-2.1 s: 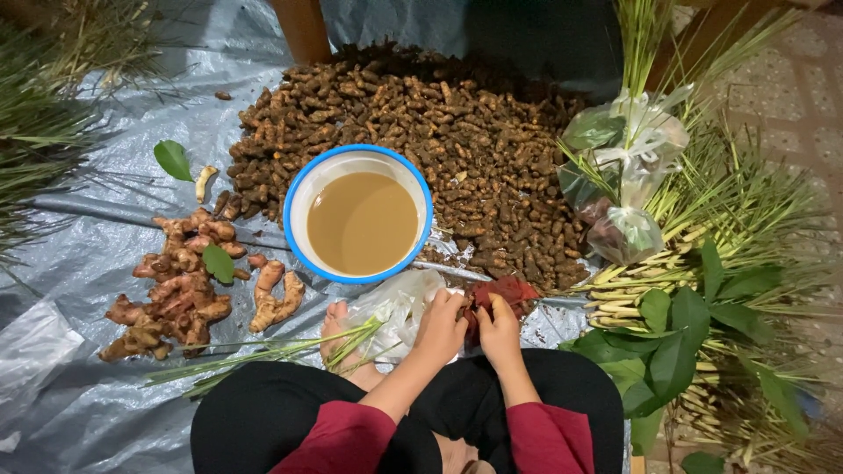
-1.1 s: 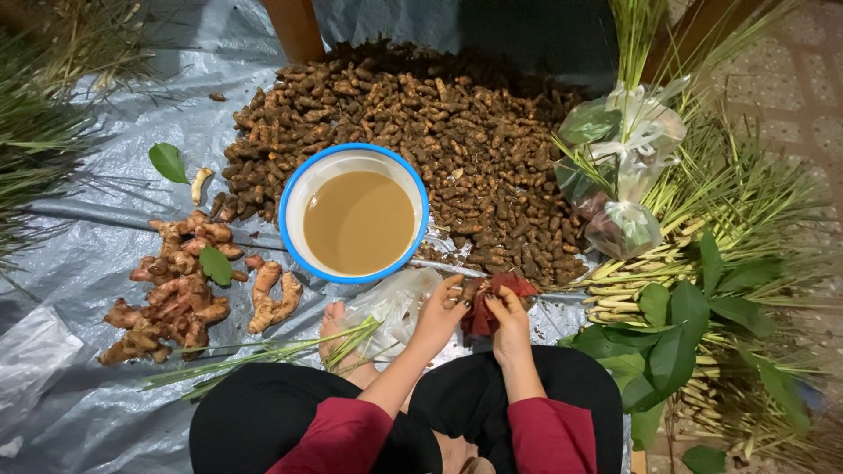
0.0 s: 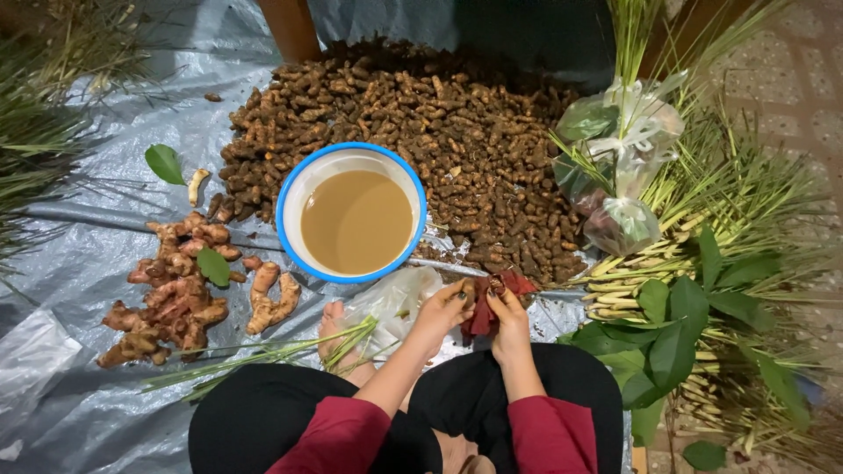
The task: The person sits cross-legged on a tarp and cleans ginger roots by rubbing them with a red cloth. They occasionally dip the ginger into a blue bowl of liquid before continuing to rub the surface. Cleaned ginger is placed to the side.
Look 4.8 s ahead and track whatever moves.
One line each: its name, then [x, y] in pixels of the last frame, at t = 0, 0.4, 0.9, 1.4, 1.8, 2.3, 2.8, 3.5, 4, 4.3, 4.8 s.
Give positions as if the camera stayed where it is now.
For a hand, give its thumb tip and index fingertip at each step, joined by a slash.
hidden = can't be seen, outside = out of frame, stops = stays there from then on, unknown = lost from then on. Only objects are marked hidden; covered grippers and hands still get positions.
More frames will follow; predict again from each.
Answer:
small brown ginger root: [468, 291] [459, 291] [450, 287] [451, 290] [463, 290] [451, 285] [451, 287] [451, 287] [459, 291] [448, 290] [449, 291]
right hand: [489, 291]/[491, 285] [492, 311]/[493, 286] [471, 302]/[477, 285] [483, 294]/[478, 294] [493, 290]/[492, 279] [469, 297]/[472, 288] [477, 308]/[476, 309] [473, 307]/[472, 300] [494, 299]/[494, 283] [476, 311]/[473, 292] [470, 306]/[471, 297]

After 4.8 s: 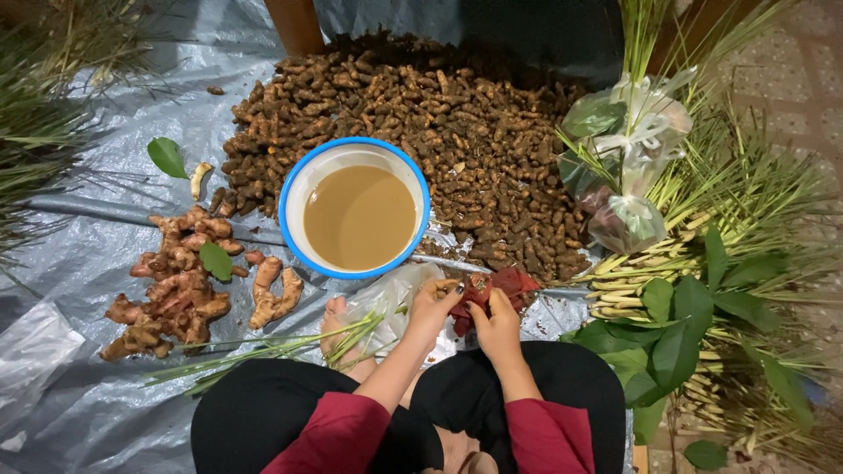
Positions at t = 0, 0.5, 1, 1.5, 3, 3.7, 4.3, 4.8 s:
right hand: [473, 303]/[474, 293] [490, 292]/[491, 280] [468, 298]/[473, 287] [471, 302]/[472, 292] [481, 298]/[485, 289] [495, 291]/[498, 278] [485, 300]/[490, 283] [472, 300]/[476, 294]

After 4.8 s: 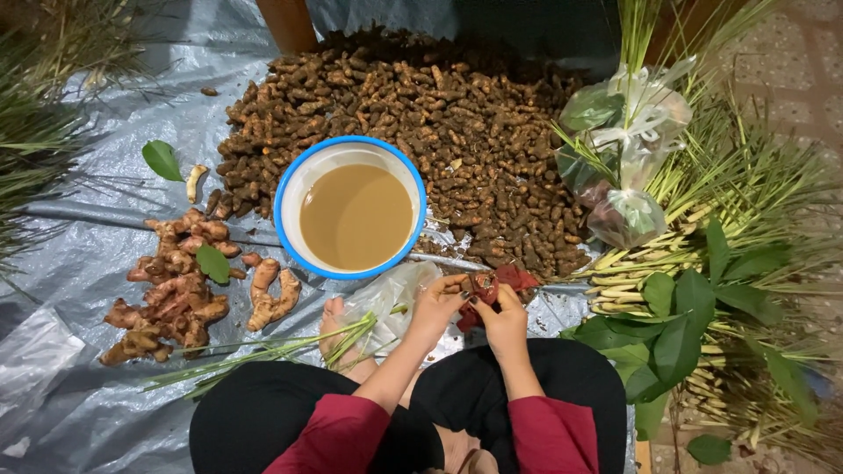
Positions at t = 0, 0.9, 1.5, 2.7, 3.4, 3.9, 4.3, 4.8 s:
right hand: [470, 298]/[475, 292] [478, 300]/[485, 303] [496, 306]/[494, 296] [484, 291]/[485, 291] [479, 290]/[487, 279] [476, 292]/[479, 281] stops

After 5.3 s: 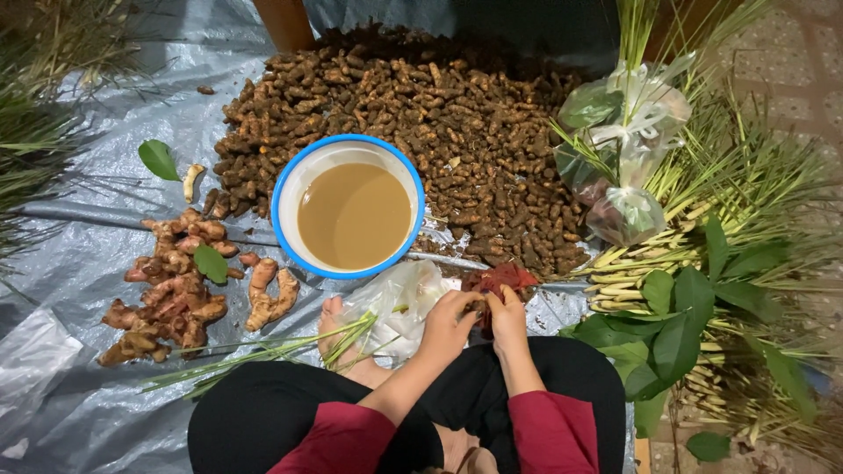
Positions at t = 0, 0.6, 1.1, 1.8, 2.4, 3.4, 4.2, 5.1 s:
small brown ginger root: [476, 303] [461, 280] [448, 285] [456, 284] stops
left hand: [476, 313]/[482, 297] [459, 285]/[453, 273] [461, 284]/[451, 278] [467, 291]/[463, 277] [467, 290]/[463, 278] [467, 288]/[463, 277] [455, 284]/[461, 265] [466, 290]/[460, 271]
right hand: [491, 292]/[489, 291] [486, 285]/[489, 275] [470, 286]/[475, 275] [484, 284]/[488, 281] [475, 287]/[474, 287] [482, 285]/[481, 282] [501, 278]/[502, 280] [473, 290]/[476, 287]

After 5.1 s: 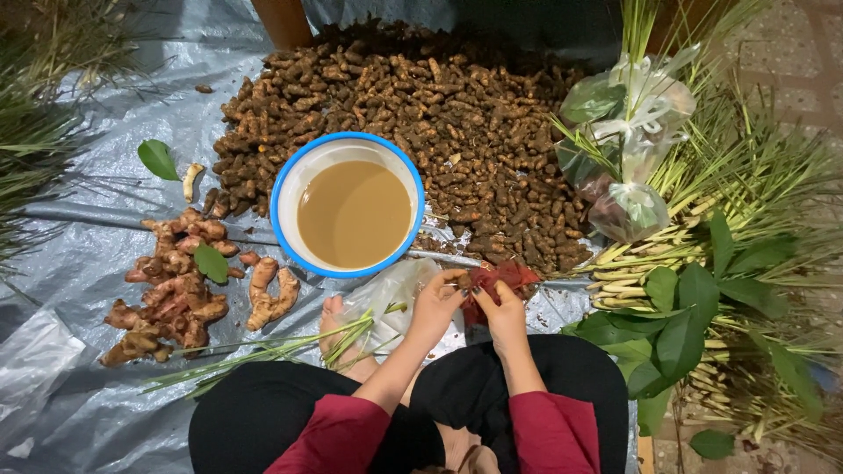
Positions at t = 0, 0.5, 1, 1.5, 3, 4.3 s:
left hand: [468, 291]/[463, 271] [466, 292]/[464, 271] [458, 285]/[461, 269] [457, 280]/[462, 270] [453, 277]/[460, 284] [459, 282]/[447, 263]
right hand: [476, 291]/[479, 287] [496, 286]/[500, 280] [497, 282]/[502, 276] [491, 293]/[509, 264] [490, 288]/[498, 281] [489, 293]/[488, 277]

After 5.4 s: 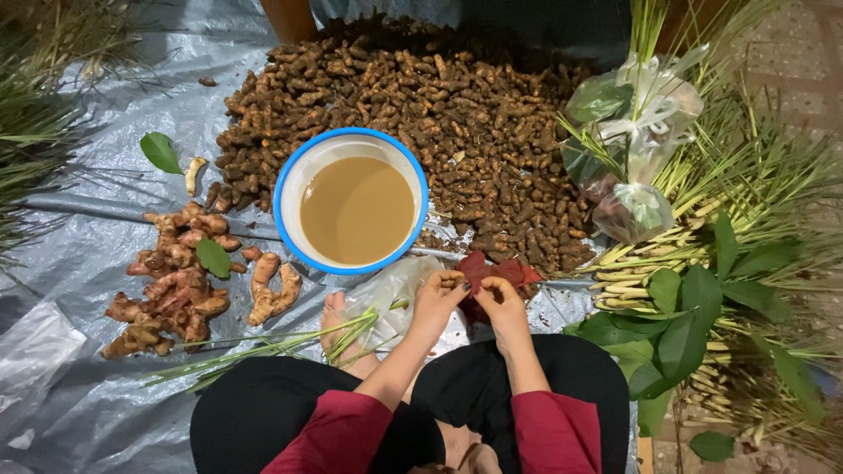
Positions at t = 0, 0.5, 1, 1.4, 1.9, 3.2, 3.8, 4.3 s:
small brown ginger root: [453, 282] [467, 292] [472, 295] [469, 298] [466, 285] [471, 289] [473, 297] [464, 284]

